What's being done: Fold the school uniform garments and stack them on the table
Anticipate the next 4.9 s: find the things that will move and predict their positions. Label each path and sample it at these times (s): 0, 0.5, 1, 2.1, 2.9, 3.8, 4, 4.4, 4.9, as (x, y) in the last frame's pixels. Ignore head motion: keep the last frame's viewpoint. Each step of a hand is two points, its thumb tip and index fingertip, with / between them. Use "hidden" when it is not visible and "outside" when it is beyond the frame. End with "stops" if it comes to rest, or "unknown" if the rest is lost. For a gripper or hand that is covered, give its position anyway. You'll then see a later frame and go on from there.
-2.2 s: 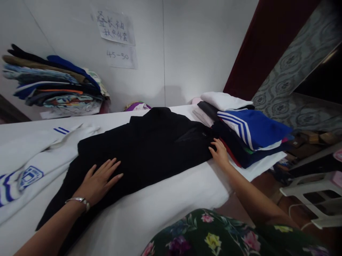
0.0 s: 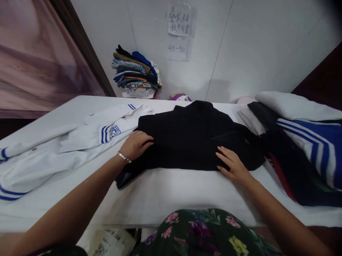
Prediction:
black long-sleeved garment: (187, 140) (187, 140) (191, 141) (195, 140) (191, 142) stops
left hand: (153, 142)/(154, 141) (160, 152)/(161, 141) (154, 152)/(157, 150) (152, 129)/(153, 129) (153, 150)/(152, 147) (164, 150)/(162, 140) (165, 150)/(162, 140) (170, 137)/(166, 132) (175, 127)/(168, 119)
right hand: (220, 165)/(215, 153) (215, 165)/(211, 155) (222, 168)/(220, 155) (228, 164)/(224, 154) (226, 168)/(223, 156) (235, 155)/(234, 146) (229, 156)/(229, 146) (228, 158)/(228, 148) (229, 159)/(228, 148)

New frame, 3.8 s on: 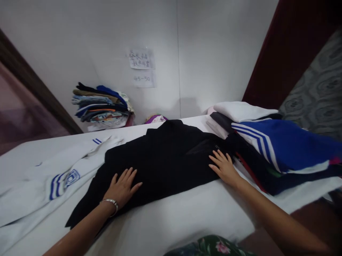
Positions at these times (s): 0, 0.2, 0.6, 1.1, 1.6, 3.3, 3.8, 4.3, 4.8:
left hand: (139, 184)/(136, 171) (139, 184)/(136, 172) (143, 166)/(139, 161) (149, 152)/(141, 146) (146, 151)/(141, 150) (143, 151)/(142, 150) stops

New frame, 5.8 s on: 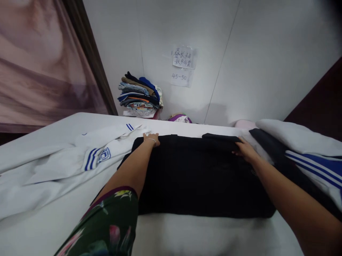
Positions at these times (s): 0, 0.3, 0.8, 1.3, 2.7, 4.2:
black long-sleeved garment: (187, 175) (186, 173) (186, 183) (188, 182) (183, 175) (187, 182)
left hand: (157, 143)/(159, 137) (153, 138)/(155, 135) (144, 172)/(152, 169) (145, 167)/(149, 164) (164, 143)/(163, 137) (145, 171)/(150, 165)
right hand: (234, 140)/(233, 136) (243, 132)/(247, 126) (249, 173)/(258, 159) unknown

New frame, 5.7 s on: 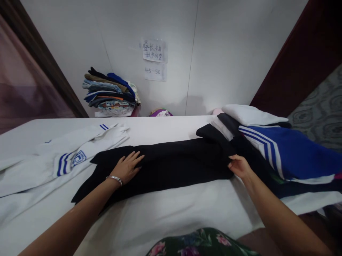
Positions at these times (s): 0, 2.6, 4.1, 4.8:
right hand: (229, 156)/(231, 155) (198, 136)/(195, 134) (201, 138)/(202, 138) (201, 140)/(202, 137)

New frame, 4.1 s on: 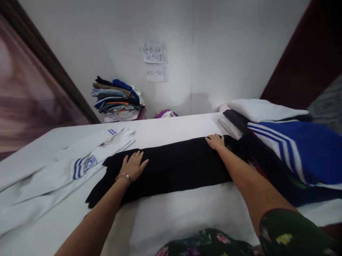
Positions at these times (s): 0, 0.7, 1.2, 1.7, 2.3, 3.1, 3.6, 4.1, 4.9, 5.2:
left hand: (146, 161)/(143, 153) (128, 149)/(124, 148) (123, 153)/(117, 157) unknown
right hand: (206, 138)/(208, 138) (207, 139)/(208, 137) (207, 139)/(208, 137) (207, 139)/(208, 137) (208, 139)/(209, 137) (208, 139)/(207, 137) (208, 139)/(208, 137) (207, 140)/(208, 137) (177, 153)/(178, 146) (177, 151)/(178, 145)

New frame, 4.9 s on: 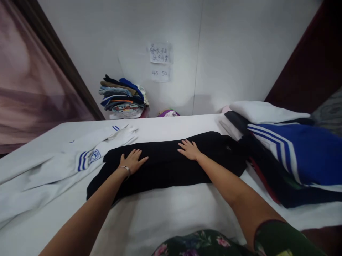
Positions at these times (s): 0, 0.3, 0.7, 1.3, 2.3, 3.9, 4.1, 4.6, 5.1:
black long-sleeved garment: (171, 164) (171, 164) (171, 164) (171, 164) (171, 164) (170, 165) (165, 166) (153, 170) (156, 172)
left hand: (146, 157)/(144, 151) (167, 151)/(163, 143) (168, 153)/(164, 147) (166, 150)/(163, 147) (161, 150)/(161, 147) (146, 152)/(143, 148) (139, 150)/(137, 148) (139, 161)/(135, 164) (143, 169)/(143, 164)
right hand: (178, 150)/(178, 144) (177, 149)/(178, 143) (203, 138)/(205, 137) (204, 139)/(205, 138) (208, 139)/(207, 140) (227, 166)/(226, 162) (220, 162)/(222, 158) (208, 126)/(207, 125) (186, 163)/(186, 161)

